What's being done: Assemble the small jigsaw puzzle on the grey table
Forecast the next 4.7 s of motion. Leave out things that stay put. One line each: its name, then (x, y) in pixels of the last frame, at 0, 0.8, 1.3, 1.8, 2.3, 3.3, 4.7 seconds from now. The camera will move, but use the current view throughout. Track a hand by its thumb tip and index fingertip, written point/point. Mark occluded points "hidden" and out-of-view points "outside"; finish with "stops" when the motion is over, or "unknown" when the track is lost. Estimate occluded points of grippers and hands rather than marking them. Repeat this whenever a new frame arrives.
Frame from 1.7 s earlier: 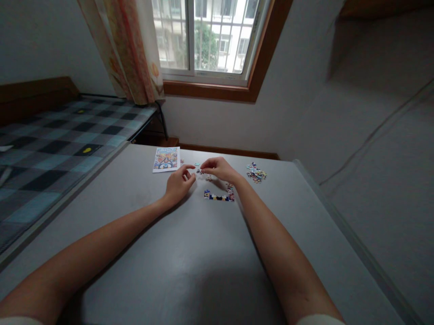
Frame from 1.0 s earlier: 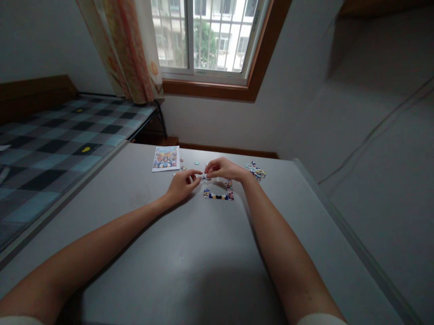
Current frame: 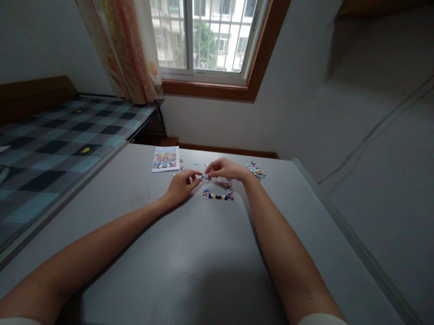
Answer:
right hand: (208, 177)/(206, 177) (228, 157)/(226, 159) (234, 169)/(229, 168) (207, 187)/(206, 180) (209, 183)/(209, 177) (211, 182)/(210, 181) (211, 183)/(208, 183)

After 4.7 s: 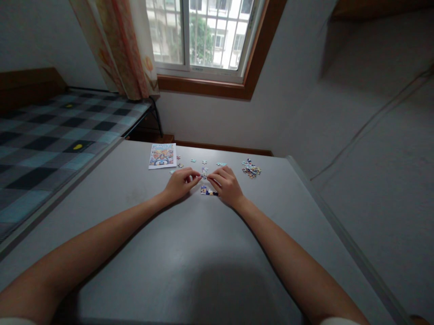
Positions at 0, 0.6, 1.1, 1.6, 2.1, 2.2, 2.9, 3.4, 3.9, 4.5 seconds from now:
small purple and white jigsaw piece: (204, 176) (204, 177) (204, 178) (205, 178) (205, 180) (205, 182) (204, 184) stops
left hand: (201, 178)/(200, 179) (200, 179)/(201, 178) (202, 179)/(201, 179) (202, 179)/(201, 180) (199, 182)/(204, 180) (200, 183)/(204, 181) (202, 189)/(202, 184) (205, 191)/(202, 184) stops

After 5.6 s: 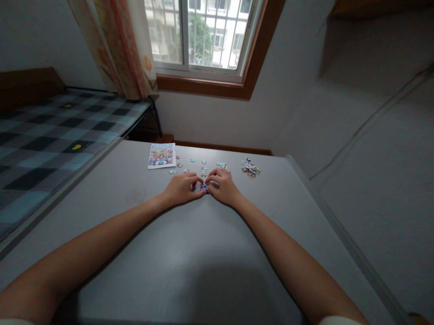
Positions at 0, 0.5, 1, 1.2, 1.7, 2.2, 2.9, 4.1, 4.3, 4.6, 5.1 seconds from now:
left hand: (204, 191)/(203, 185) (202, 189)/(203, 188) (203, 188)/(204, 184) (204, 192)/(207, 187) (195, 184)/(199, 181) (202, 191)/(205, 186) (202, 191)/(204, 186) (202, 190)/(204, 186) (202, 190)/(204, 186) (202, 190)/(205, 184) (194, 177)/(193, 170)
right hand: (209, 184)/(205, 185) (210, 184)/(207, 189) (228, 170)/(221, 170) stops

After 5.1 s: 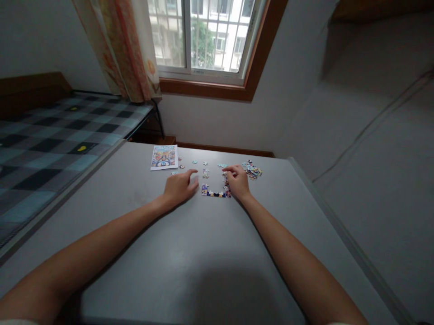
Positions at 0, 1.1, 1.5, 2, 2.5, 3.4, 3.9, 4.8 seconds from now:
small multicoloured jigsaw piece: hidden (187, 174) (186, 174) (186, 176) (186, 176) (203, 178) (210, 175) (217, 173)
left hand: (195, 179)/(195, 172) (188, 176)/(185, 174) (188, 177)/(184, 172) (189, 176)/(184, 175) (189, 177)/(185, 175) (206, 181)/(200, 180) (199, 179)/(192, 184) (204, 191)/(191, 193)
right hand: (228, 172)/(222, 172) (229, 172)/(222, 172) (229, 172)/(222, 172) (229, 172)/(222, 172) (229, 172)/(222, 172) (207, 182)/(203, 180) (213, 176)/(210, 176) (220, 172)/(218, 171)

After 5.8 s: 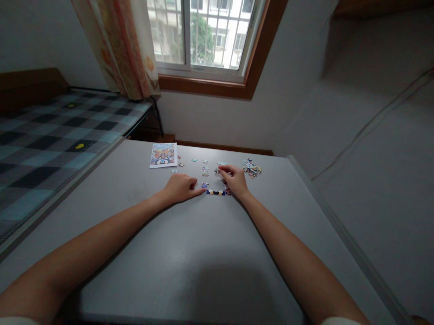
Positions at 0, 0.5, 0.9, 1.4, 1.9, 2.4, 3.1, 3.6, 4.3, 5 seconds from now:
small multicoloured jigsaw piece: (217, 171) (223, 166) (227, 163) (227, 164) (226, 164) (225, 165) (206, 179) stops
right hand: (220, 170)/(217, 169) (225, 166)/(223, 164) (230, 162)/(229, 161) (229, 163)/(229, 162) (229, 163)/(227, 162) (228, 163)/(226, 162) (208, 180)/(205, 179) (207, 181)/(205, 181) (212, 181)/(204, 182) (211, 181)/(204, 184)

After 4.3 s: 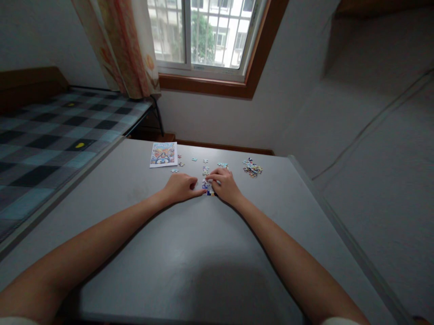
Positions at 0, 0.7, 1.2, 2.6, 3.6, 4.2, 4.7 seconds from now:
right hand: (212, 180)/(205, 181) (212, 180)/(204, 183) (212, 180)/(205, 184) (217, 176)/(210, 177) stops

